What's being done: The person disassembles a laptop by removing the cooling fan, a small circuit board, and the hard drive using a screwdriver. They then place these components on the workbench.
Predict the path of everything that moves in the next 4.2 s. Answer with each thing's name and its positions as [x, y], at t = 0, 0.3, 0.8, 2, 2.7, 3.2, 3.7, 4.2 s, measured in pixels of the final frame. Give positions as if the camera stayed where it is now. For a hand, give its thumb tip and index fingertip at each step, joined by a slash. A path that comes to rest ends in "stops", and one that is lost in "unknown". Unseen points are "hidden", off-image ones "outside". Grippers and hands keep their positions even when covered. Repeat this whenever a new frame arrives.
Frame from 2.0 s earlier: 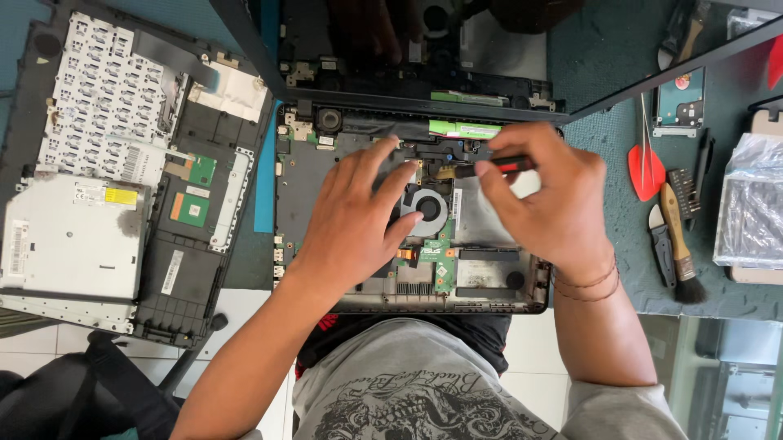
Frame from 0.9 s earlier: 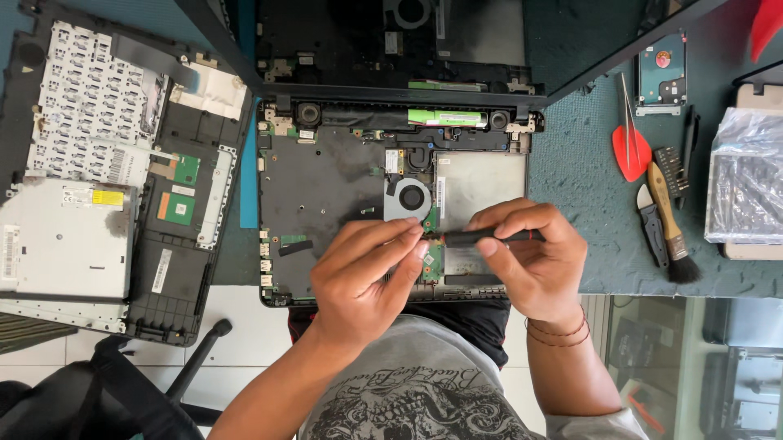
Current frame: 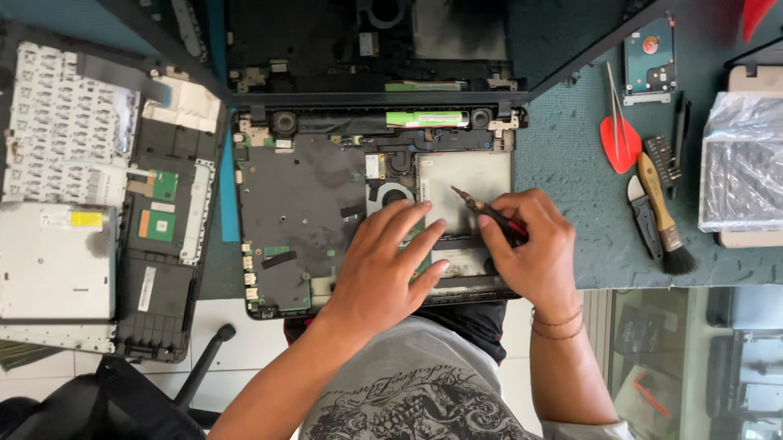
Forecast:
black and red screwdriver: [492, 215] [554, 192] [520, 202] stops
left hand: [445, 256]/[445, 224] [456, 263]/[455, 233] [408, 222]/[393, 189] [392, 215]/[370, 172] [392, 211]/[365, 159] [367, 218]/[335, 170] [367, 248]/[342, 216] [363, 249]/[342, 218]
right hand: [485, 215]/[494, 206] [547, 193]/[557, 194] [432, 184]/[437, 175] [385, 161]/[387, 158] [400, 157]/[399, 148] [395, 165]/[386, 152] [399, 175]/[396, 160] [411, 171]/[417, 176]

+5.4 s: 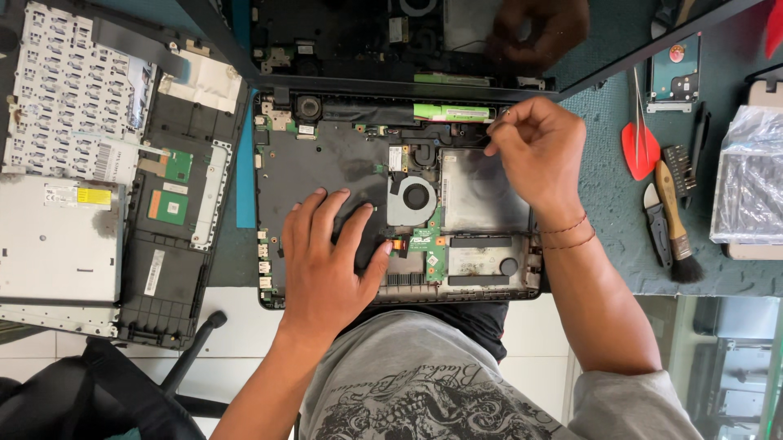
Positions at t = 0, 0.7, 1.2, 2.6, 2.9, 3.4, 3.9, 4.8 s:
left hand: [387, 241]/[368, 209] [386, 240]/[368, 209] [386, 241]/[370, 209] [385, 242]/[369, 209] [386, 242]/[370, 209] [388, 242]/[370, 209] [387, 241]/[371, 211] [326, 261]/[310, 275]
right hand: [503, 129]/[501, 129] [472, 148]/[468, 142] [439, 212]/[426, 203] [450, 140]/[448, 139] [489, 165]/[503, 142] [490, 187]/[500, 152] [422, 268]/[425, 256] [428, 258]/[438, 244]

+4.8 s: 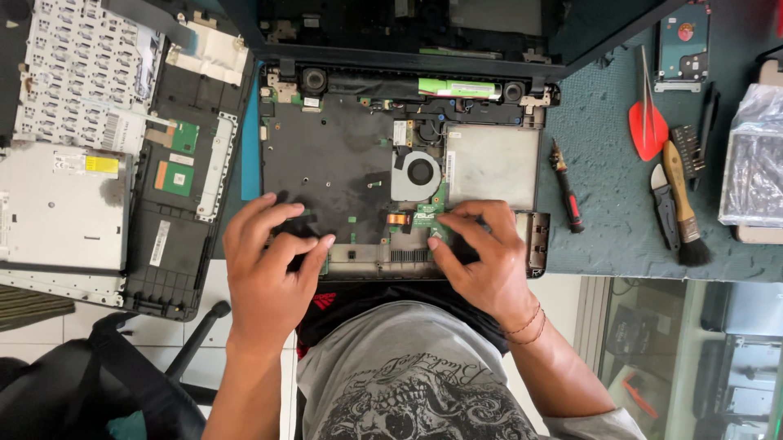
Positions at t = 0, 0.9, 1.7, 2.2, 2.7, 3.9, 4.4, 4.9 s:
silver cooling fan: [416, 176] [416, 176] [416, 176] [415, 174] [420, 179] [418, 183] [459, 177] [465, 189]
small green ASUS circuit board: [427, 218] [431, 222] [434, 225] [432, 225] [435, 227] [435, 230] [465, 231] [445, 243]
left hand: [328, 233]/[312, 247] [384, 237]/[381, 238] [381, 239]/[379, 248] [379, 242]/[376, 252] [376, 238]/[375, 251] [375, 238]/[374, 250] [377, 237]/[376, 249] [431, 248]/[426, 223]
right hand: [429, 233]/[440, 218] [423, 236]/[453, 199] [431, 239]/[458, 199] [434, 182]/[448, 169] [442, 186]/[449, 181] [443, 199]/[444, 169] [482, 196]/[488, 171] [483, 214]/[494, 190]

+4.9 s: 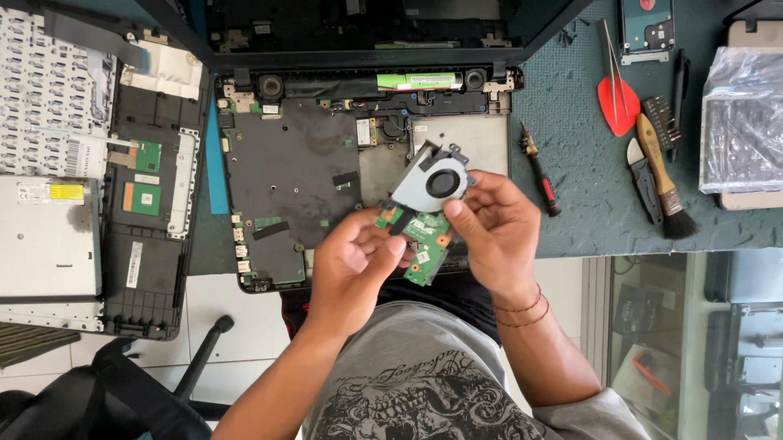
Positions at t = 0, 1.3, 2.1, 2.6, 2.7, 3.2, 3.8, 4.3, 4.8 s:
silver cooling fan: [433, 181] [108, 156] [97, 190] [224, 252] [235, 253] [294, 202] [330, 216] [348, 223] [356, 233]
small green ASUS circuit board: [420, 237] [154, 209] [155, 203] [151, 196] stops
left hand: [401, 244]/[396, 219] [89, 236]/[9, 221] [97, 236]/[96, 229] [200, 270]/[227, 243] [214, 266]/[237, 245] [285, 233]/[288, 231] [330, 254]/[317, 251] [350, 257]/[332, 254] [342, 262]/[337, 260]
right hand: [453, 204]/[462, 179] [125, 155]/[131, 145] [142, 179]/[113, 172] [244, 249]/[229, 251] [256, 249]/[244, 253] [351, 248]/[354, 193] [361, 258]/[373, 220] [366, 266]/[380, 227] [400, 247]/[413, 216]

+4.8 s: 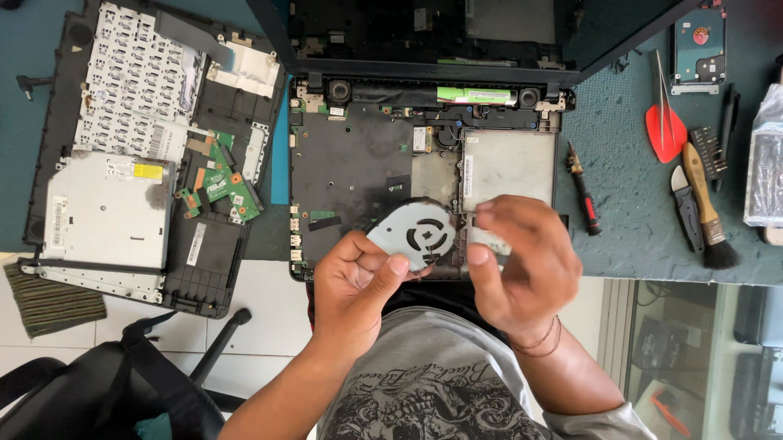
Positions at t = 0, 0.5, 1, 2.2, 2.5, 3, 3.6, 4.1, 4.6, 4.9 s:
silver cooling fan: [414, 233] [391, 232] [396, 254] [400, 229] [401, 224] [422, 240] [359, 242] [226, 133] [225, 127] [221, 125]
left hand: [399, 259]/[391, 258] [379, 264]/[368, 259] [392, 257]/[384, 248] [388, 259]/[377, 244] [394, 251]/[380, 239] [371, 250]/[357, 242] [343, 256]/[327, 231] [221, 236]/[228, 248] [256, 237]/[254, 244] [279, 241]/[279, 239]
right hand: [469, 247]/[481, 220] [432, 266]/[433, 233] [425, 290]/[431, 249] [438, 236]/[451, 198] [439, 228]/[438, 203] [440, 232]/[440, 210] [373, 234]/[375, 213] [236, 119]/[239, 108] [235, 112]/[234, 95] [283, 168]/[285, 171]

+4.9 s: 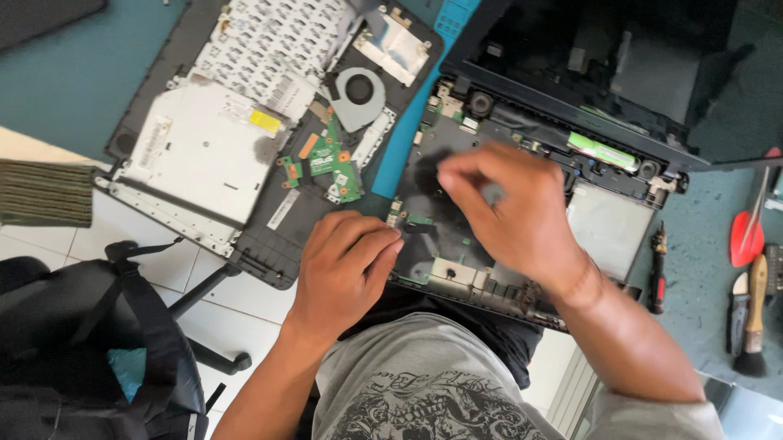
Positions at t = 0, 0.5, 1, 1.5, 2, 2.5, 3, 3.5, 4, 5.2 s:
motherboard covered in black sheet: [440, 202] [440, 202] [440, 202] [440, 202] [440, 202] [440, 202] [454, 183] [447, 183] [447, 185] [451, 196]
left hand: [395, 239]/[397, 237] [491, 277]/[494, 252] [510, 268]/[514, 268] [518, 271]/[517, 275] [506, 269]/[502, 263] [519, 271]/[508, 255] [530, 225]/[517, 195] [515, 211]/[523, 180] [525, 213]/[518, 184] [488, 204]/[477, 155]
right hand: [444, 174]/[441, 177] [538, 267]/[548, 253] [538, 273]/[553, 256] [517, 265]/[527, 247] [553, 235]/[556, 213] [536, 201]/[548, 161] [551, 207]/[556, 172] [564, 236]/[568, 211] [545, 241]/[540, 206] [526, 230]/[515, 206]

